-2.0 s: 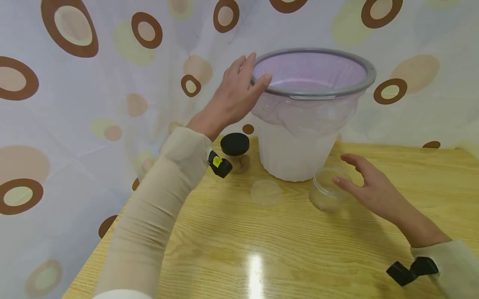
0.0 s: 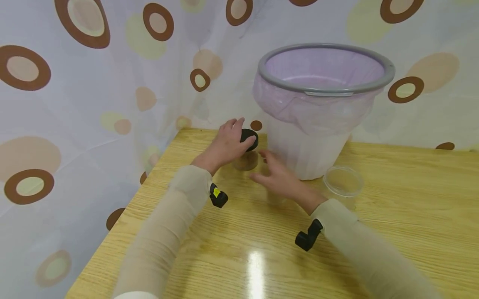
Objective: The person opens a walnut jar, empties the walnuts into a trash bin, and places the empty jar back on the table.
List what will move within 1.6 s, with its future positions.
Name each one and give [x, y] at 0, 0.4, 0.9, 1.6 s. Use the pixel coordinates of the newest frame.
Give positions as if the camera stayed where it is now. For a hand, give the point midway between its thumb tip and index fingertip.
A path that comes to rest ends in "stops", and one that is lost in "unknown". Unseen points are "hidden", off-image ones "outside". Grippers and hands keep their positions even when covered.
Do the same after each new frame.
left hand: [254, 129] [254, 131] [254, 137] [251, 143]

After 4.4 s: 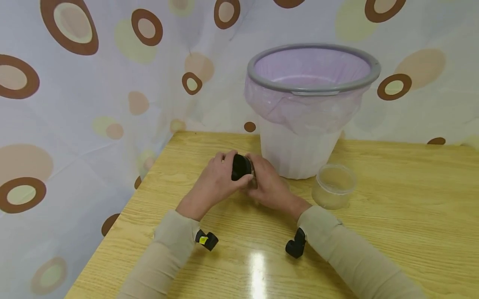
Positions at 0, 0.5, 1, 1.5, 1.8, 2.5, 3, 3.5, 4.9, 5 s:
clear plastic jar: [251, 174] [254, 176] [253, 177] [254, 177] [254, 176] [254, 177] [255, 174] [251, 174] [284, 171] [290, 171]
black jar lid: [239, 168] [241, 173] [239, 172] [241, 173] [242, 170] [242, 173] [242, 168] [234, 162] stops
left hand: [249, 163] [251, 172] [248, 164] [255, 172] [253, 168] [254, 172] [253, 167] [246, 159] stops
right hand: [248, 170] [250, 171] [248, 173] [250, 171] [250, 171] [250, 171] [252, 170] [251, 171] [286, 172] [290, 172]

